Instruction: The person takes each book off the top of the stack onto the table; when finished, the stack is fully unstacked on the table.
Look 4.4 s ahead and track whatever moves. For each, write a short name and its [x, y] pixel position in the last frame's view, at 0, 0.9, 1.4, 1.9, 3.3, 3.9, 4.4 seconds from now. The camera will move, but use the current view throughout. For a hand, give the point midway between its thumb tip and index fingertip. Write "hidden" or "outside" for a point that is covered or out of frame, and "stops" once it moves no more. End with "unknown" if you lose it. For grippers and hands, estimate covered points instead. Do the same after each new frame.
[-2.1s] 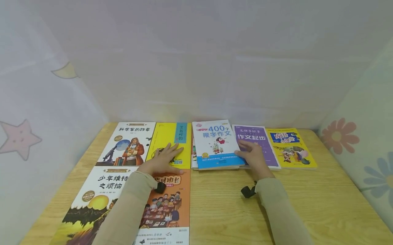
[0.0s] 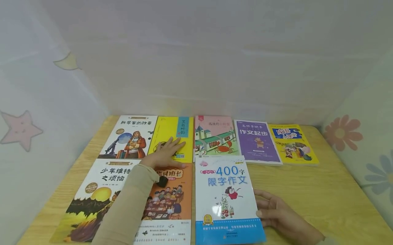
white and blue 400-character essay book: [227, 196] [222, 204] stops
pink book with red crab: [216, 137] [216, 137] [216, 137] [216, 137] [215, 137] [214, 137] [228, 144]
right hand: [247, 199] [242, 208] [242, 180] [235, 162] [229, 148] [230, 143] [246, 153]

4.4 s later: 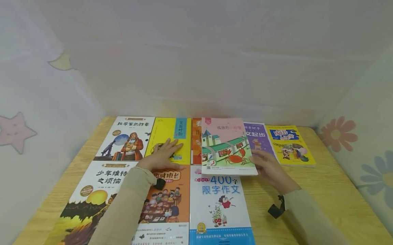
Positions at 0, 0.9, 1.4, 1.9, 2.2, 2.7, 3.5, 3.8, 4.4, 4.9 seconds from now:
pink book with red crab: [227, 145] hidden hidden [266, 211] stops
orange picture-writing book: [196, 141] [196, 141] [196, 141] [196, 141] [196, 141] [196, 141] [196, 141] [211, 140] [214, 143] [210, 143]

